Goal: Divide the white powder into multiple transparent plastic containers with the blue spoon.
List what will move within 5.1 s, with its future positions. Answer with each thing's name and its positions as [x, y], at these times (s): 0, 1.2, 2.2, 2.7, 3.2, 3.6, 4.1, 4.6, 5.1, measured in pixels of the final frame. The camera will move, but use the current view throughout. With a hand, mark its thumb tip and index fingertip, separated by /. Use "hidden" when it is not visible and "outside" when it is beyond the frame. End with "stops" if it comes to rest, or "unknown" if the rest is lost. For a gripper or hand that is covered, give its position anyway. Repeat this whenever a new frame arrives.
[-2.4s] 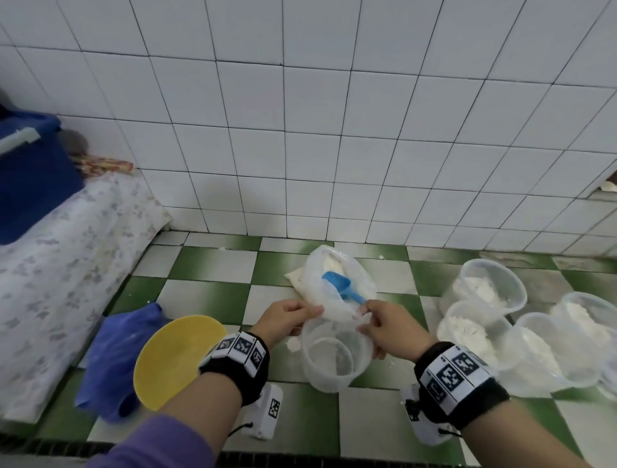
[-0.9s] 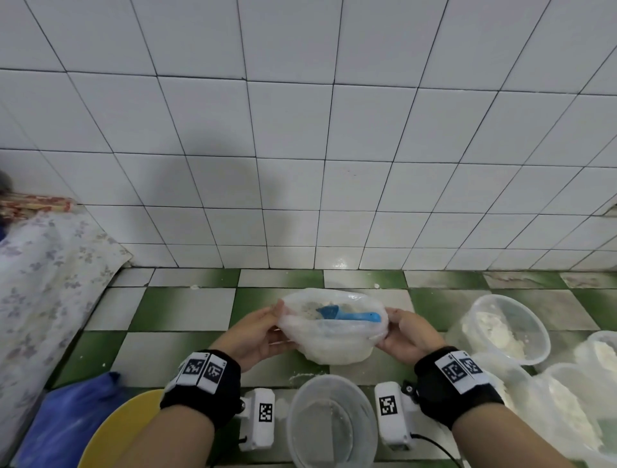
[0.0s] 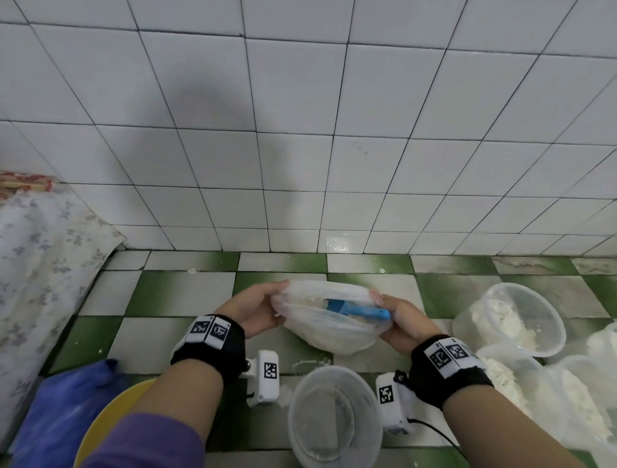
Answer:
translucent plastic bag of white powder: [331, 317] [314, 314] [315, 315] [314, 323] [315, 314] stops
blue plastic scoop: [353, 309] [333, 306] [333, 306] [328, 311] [335, 304] [329, 299] [352, 283] [361, 288] [345, 300]
left hand: [290, 285]/[300, 291] [279, 282]/[295, 293] [281, 287]/[293, 298] [278, 309]/[288, 317] [276, 291]/[282, 297] [270, 283]/[278, 298] [271, 280]/[282, 296] [274, 285]/[287, 298] [275, 288]/[287, 300]
right hand: [371, 295]/[356, 300] [353, 279]/[337, 295] [350, 283]/[338, 295] [360, 322]/[347, 316] [366, 312]/[360, 308] [344, 281]/[358, 299] [365, 285]/[367, 286] [369, 288]/[375, 290] [352, 296]/[358, 298]

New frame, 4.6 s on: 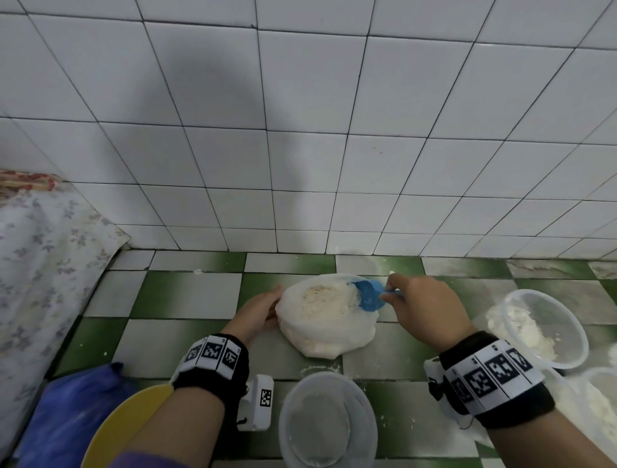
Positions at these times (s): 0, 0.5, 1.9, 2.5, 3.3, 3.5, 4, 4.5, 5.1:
translucent plastic bag of white powder: [326, 316] [326, 319] [332, 329] [331, 326] [331, 326] [331, 326] [333, 326] stops
blue plastic scoop: [374, 294] [357, 306] [353, 313] [363, 397] [350, 401] [354, 399] [384, 316] [364, 323] [355, 336]
left hand: [282, 288]/[295, 302] [283, 292]/[294, 303] [284, 314]/[286, 313] [288, 354]/[290, 360] [303, 372]/[302, 371] [305, 374]/[303, 373] [296, 320]/[288, 329] [299, 331]/[294, 324] [296, 332]/[303, 333]
right hand: [381, 294]/[388, 296] [363, 301]/[370, 304] [376, 317]/[375, 328] [392, 394]/[395, 407] [390, 398]/[371, 403] [396, 395]/[377, 404] [410, 316]/[407, 323] [384, 313]/[380, 318] [370, 338]/[372, 350]

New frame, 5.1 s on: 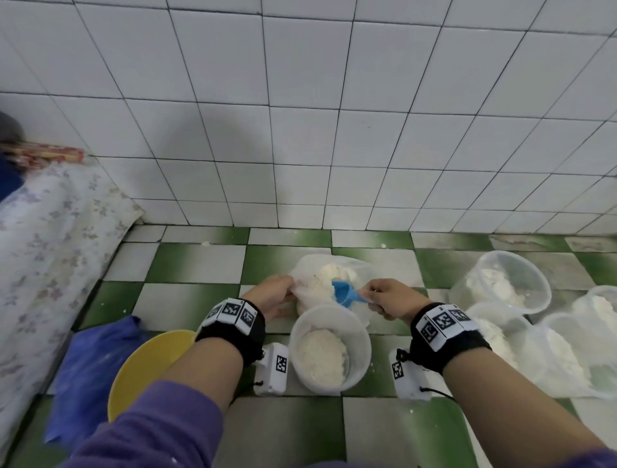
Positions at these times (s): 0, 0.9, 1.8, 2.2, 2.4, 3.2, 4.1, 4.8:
blue plastic scoop: [347, 293] [344, 282] [357, 317] [348, 323] [341, 332] [360, 267] [346, 282] [341, 280]
left hand: [295, 290]/[301, 290] [302, 264]/[295, 282] [300, 284]/[294, 293] [299, 285]/[293, 294] [299, 286]/[293, 294] [302, 268]/[301, 280] [311, 271]/[306, 279] [296, 275]/[294, 276]
right hand: [360, 295]/[362, 305] [359, 285]/[363, 292] [382, 313]/[388, 321] [369, 322]/[364, 322] [371, 324]/[362, 326] [385, 271]/[375, 263] [363, 277]/[361, 282] [353, 284]/[356, 290]

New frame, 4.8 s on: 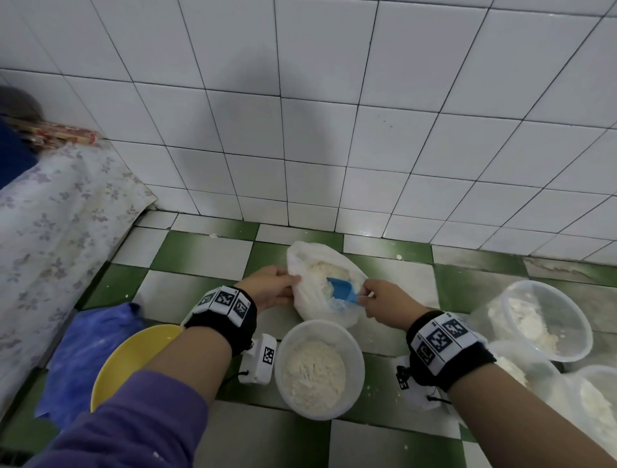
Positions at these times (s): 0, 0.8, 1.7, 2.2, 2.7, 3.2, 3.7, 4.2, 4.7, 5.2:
blue plastic scoop: [345, 291] [347, 279] [345, 337] [341, 361] [345, 320] [355, 271] [361, 285] [353, 289] [350, 296] [344, 296]
left hand: [298, 280]/[297, 281] [293, 285]/[289, 285] [293, 299]/[292, 298] [293, 303]/[288, 300] [293, 301]/[292, 302] [303, 311]/[299, 313] [293, 280]/[293, 284] [293, 281]/[296, 288] [292, 279]/[291, 286] [297, 283]/[300, 290]
right hand: [358, 297]/[360, 304] [370, 283]/[373, 290] [372, 334]/[368, 336] [376, 347]/[367, 354] [384, 317]/[373, 317] [382, 275]/[373, 269] [382, 277]/[382, 286] [370, 285]/[372, 294] [365, 295]/[365, 300] [357, 295]/[358, 302]

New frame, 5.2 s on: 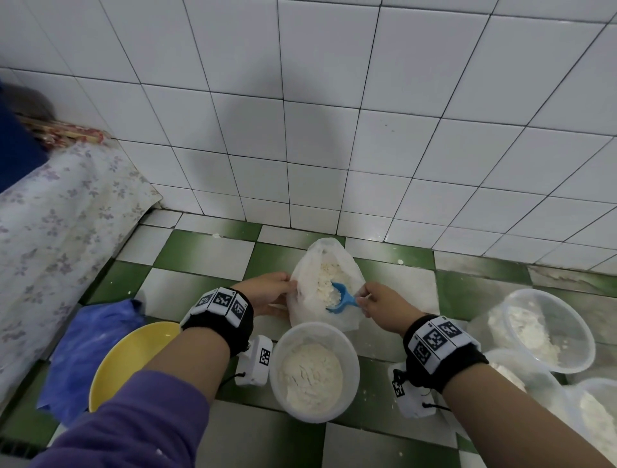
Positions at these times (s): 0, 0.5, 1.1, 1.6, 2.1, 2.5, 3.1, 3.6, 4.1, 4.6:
translucent plastic bag of white powder: [325, 285] [327, 291] [328, 299] [328, 299] [328, 299] [328, 299] [328, 299] [325, 285] [321, 280] [316, 281]
blue plastic scoop: [343, 299] [354, 285] [353, 324] [340, 345] [335, 357] [337, 351] [359, 279] [349, 269] [343, 288] [344, 292]
left hand: [296, 285]/[299, 292] [291, 289]/[290, 292] [288, 296]/[288, 302] [286, 303]/[288, 306] [288, 304]/[289, 306] [288, 303]/[289, 305] [300, 306]/[295, 315] [286, 304]/[283, 302] [290, 285]/[296, 283] [280, 272]/[284, 271]
right hand: [356, 299]/[357, 306] [379, 286]/[377, 293] [390, 316]/[385, 323] [366, 333]/[357, 336] [366, 340]/[353, 345] [371, 333]/[362, 340] [395, 278]/[389, 282] [376, 275]/[367, 266] [365, 288]/[363, 293] [362, 305]/[359, 302]

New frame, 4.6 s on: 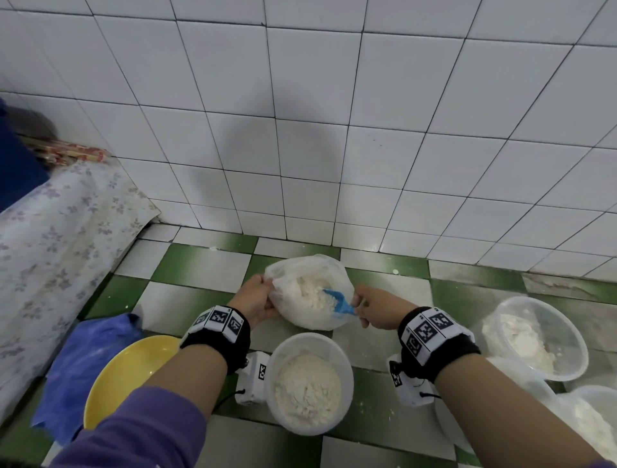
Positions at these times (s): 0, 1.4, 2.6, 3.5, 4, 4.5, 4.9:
blue plastic scoop: [339, 303] [341, 310] [321, 358] [332, 282] [335, 309] [336, 309] [345, 305]
left hand: [276, 283]/[280, 282] [275, 300]/[278, 304] [271, 314]/[273, 316] [276, 301]/[282, 309] [285, 282]/[292, 291] [286, 287]/[290, 305] [276, 271]/[289, 283]
right hand: [357, 315]/[354, 313] [375, 312]/[371, 313] [361, 342]/[349, 346] [358, 284]/[351, 275] [354, 308]/[355, 311] [357, 303]/[357, 306] [363, 301]/[364, 306]

